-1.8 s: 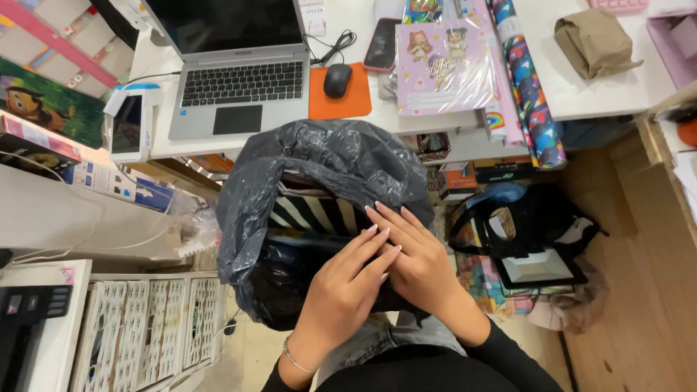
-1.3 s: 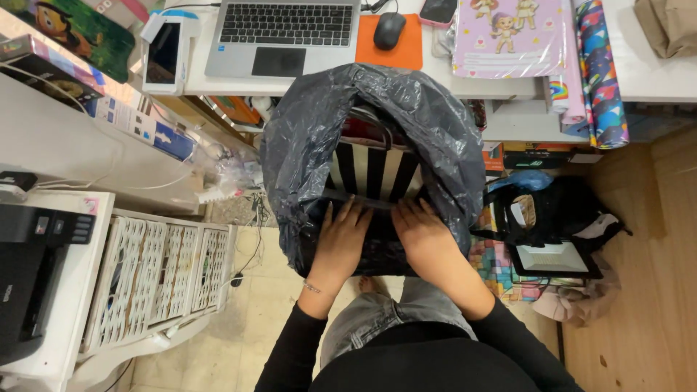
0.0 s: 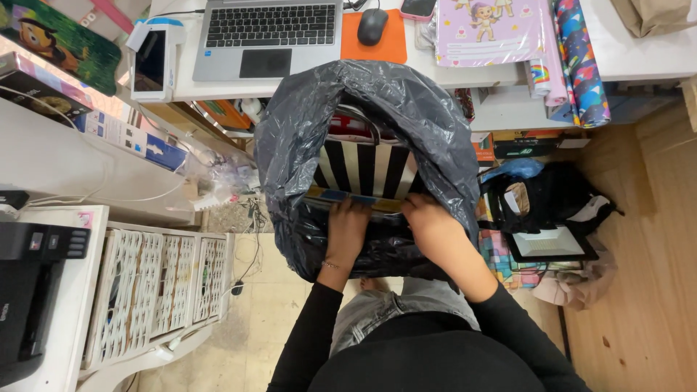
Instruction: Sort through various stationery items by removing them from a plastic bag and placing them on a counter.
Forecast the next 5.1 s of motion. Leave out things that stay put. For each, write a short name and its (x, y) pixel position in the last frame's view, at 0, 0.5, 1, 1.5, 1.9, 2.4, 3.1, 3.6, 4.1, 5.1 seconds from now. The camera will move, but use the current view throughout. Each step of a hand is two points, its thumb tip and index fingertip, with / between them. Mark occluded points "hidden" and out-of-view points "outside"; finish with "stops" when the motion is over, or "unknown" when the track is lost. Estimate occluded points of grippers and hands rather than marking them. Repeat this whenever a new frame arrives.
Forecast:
black plastic bag: (367, 169) (367, 167) (367, 168) (367, 167) (335, 179) stops
purple-blue binder cover with letter T: hidden hidden hidden hidden (366, 208) (376, 200) (386, 172) (407, 163) (376, 148) (451, 169)
left hand: (365, 211)/(369, 209) (361, 220)/(363, 223) (357, 217)/(362, 215) (360, 213)/(360, 208) (364, 214)/(362, 214) (377, 249)/(361, 253) (335, 255)/(337, 268) (348, 235)/(318, 202) (349, 232)/(351, 201) (444, 231)/(381, 154)
right hand: (414, 225)/(404, 210) (419, 234)/(402, 228) (421, 231)/(407, 229) (416, 225)/(403, 223) (392, 237)/(386, 209) (413, 226)/(413, 210) (405, 262)/(432, 203) (487, 218)/(541, 187) (383, 288)/(366, 258) (490, 228)/(472, 197)

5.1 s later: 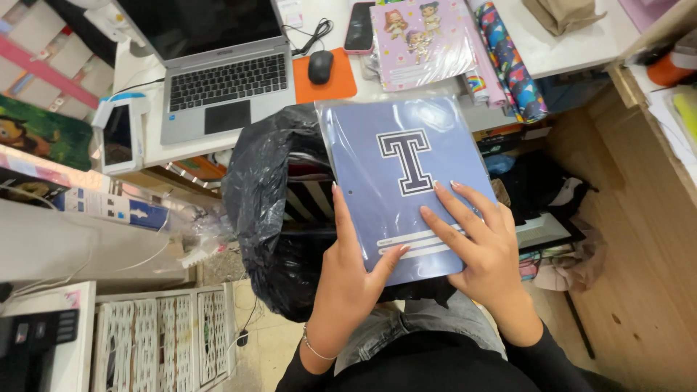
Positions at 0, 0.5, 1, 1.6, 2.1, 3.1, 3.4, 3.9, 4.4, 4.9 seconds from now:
black plastic bag: (300, 212) (300, 212) (300, 212) (300, 212) (300, 212) (335, 197) (338, 195) (338, 194) (336, 193) (326, 201)
purple-blue binder cover with letter T: (405, 187) (445, 121) (371, 74) (354, 73) (352, 51) stops
light blue binder cover with Belgrano crest: hidden hidden hidden hidden hidden hidden hidden hidden (346, 231) (351, 252)
left hand: (403, 248)/(332, 187) (433, 129)/(433, 105) (355, 64)/(345, 48) (374, 81)/(356, 68) (381, 80)/(373, 63) (351, 236)/(348, 219) (343, 243)/(333, 228) (344, 246)/(347, 244) (344, 240)/(349, 238) (371, 262)/(374, 250)
right hand: (448, 236)/(423, 211) (498, 134)/(475, 116) (408, 53)/(387, 50) (369, 91)/(363, 62) (380, 97)/(367, 84) (379, 234)/(361, 199) (380, 218)/(362, 195) (373, 238)/(366, 238) (371, 243)/(369, 228) (386, 243)/(377, 245)

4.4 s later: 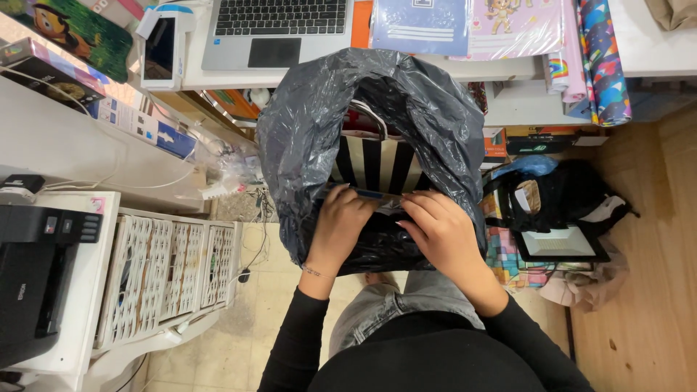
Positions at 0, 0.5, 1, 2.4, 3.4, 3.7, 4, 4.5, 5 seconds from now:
light blue binder cover with Belgrano crest: (376, 200) (383, 224) (492, 248) (464, 183) (490, 4) outside (416, 5) (412, 17) (412, 17)
left hand: (370, 209)/(376, 208) (406, 239)/(411, 228) (392, 252)/(400, 250) (431, 208)/(387, 152) (468, 31)/(449, 5) (453, 30)/(436, 8) (446, 49)/(425, 26) (476, 44)/(477, 17) (442, 158)/(450, 150)
right hand: (400, 219)/(402, 202) (419, 223)/(409, 222) (537, 242)/(520, 239) (503, 253)/(475, 200) (492, 54)/(501, 14) (457, 33)/(455, 1) (431, 61)/(425, 15) (444, 63)/(444, 20) (478, 114)/(460, 97)

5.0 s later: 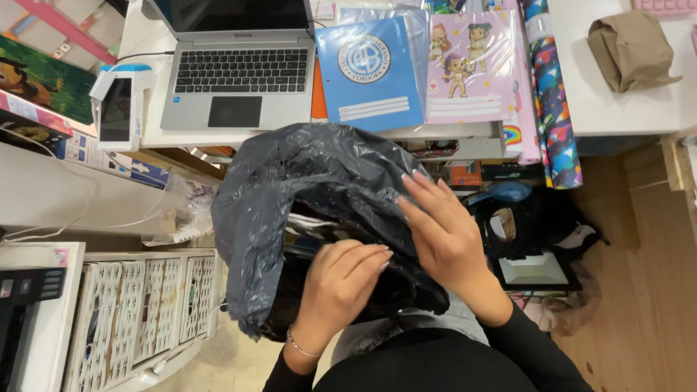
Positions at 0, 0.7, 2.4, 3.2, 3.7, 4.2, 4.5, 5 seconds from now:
black plastic bag: (327, 226) (335, 215) (316, 236) stops
blue Messi binder cover: hidden hidden (523, 281) (430, 265) (530, 299) (491, 266) (467, 242) (497, 223)
left hand: (382, 262)/(390, 253) (323, 285)/(330, 278) outside/(417, 319) (381, 336)/(385, 316) outside/(486, 383) (379, 314)/(362, 252) (378, 312)/(368, 266) (399, 287)/(391, 240)
right hand: (416, 218)/(398, 201) (364, 284)/(359, 266) (503, 340)/(552, 317) (411, 346)/(505, 286) (494, 380)/(481, 304) (521, 340)/(528, 314) (498, 319)/(569, 285) (488, 307)/(535, 282)

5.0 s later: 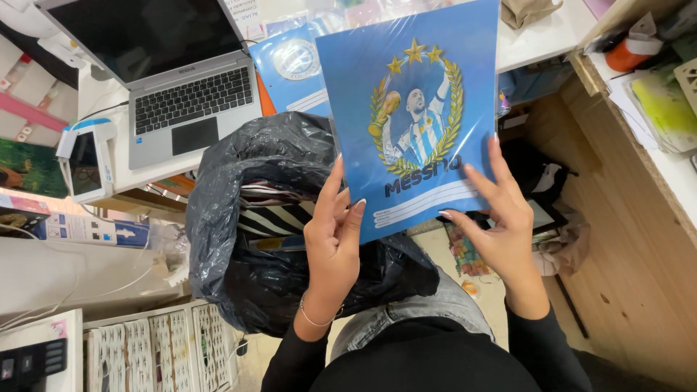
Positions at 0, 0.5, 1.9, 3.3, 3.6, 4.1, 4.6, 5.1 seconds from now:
black plastic bag: (294, 225) (294, 225) (294, 225) (294, 225) (303, 204) (311, 193) (299, 222) (299, 222)
blue Messi binder cover: (414, 122) (402, 95) (316, 50) (305, 64) stops
pink capybara binder cover: hidden hidden hidden hidden hidden hidden (322, 255) (326, 212)
left hand: (355, 207)/(334, 164) (345, 174)/(324, 132) (362, 113)/(333, 91) (321, 174)/(330, 164) (292, 253)/(299, 232) (310, 275)/(309, 263) (281, 267)/(269, 254) (243, 267)/(252, 252)
right hand: (442, 209)/(466, 166) (446, 182)/(450, 161) (349, 88)/(334, 76) (333, 172)/(309, 148) (320, 203)/(306, 200) (344, 246)/(332, 239) (349, 244)/(346, 244) (391, 250)/(391, 222)

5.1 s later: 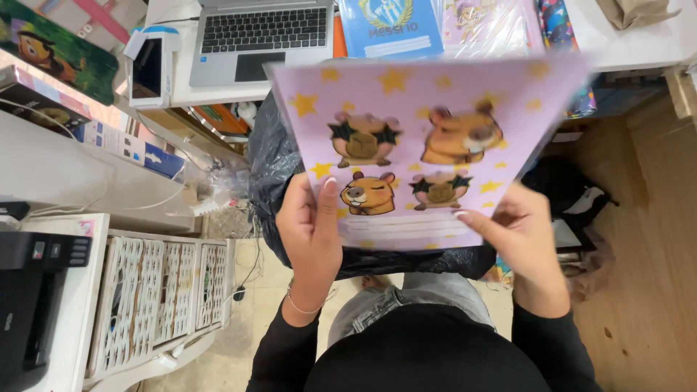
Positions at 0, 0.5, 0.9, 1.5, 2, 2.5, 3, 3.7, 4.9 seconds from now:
pink capybara binder cover: (416, 155) (399, 130) (450, 103) (508, 111) (473, 108) (486, 119) (571, 27) outside outside
left hand: (330, 185)/(334, 176) (450, 242)/(438, 182) (391, 193)/(387, 165) (455, 204)/(439, 149) (426, 190)/(426, 162) (472, 146)/(463, 109) (508, 84)/(497, 34) (475, 49)/(471, 18) (426, 153)/(442, 144)
right hand: (465, 211)/(471, 183) (452, 246)/(439, 204) (432, 218)/(474, 175) (496, 191)/(484, 178) (500, 174)/(509, 163) (501, 171)/(508, 139) (579, 64)/(569, 54) (486, 58)/(498, 20) (447, 154)/(436, 150)

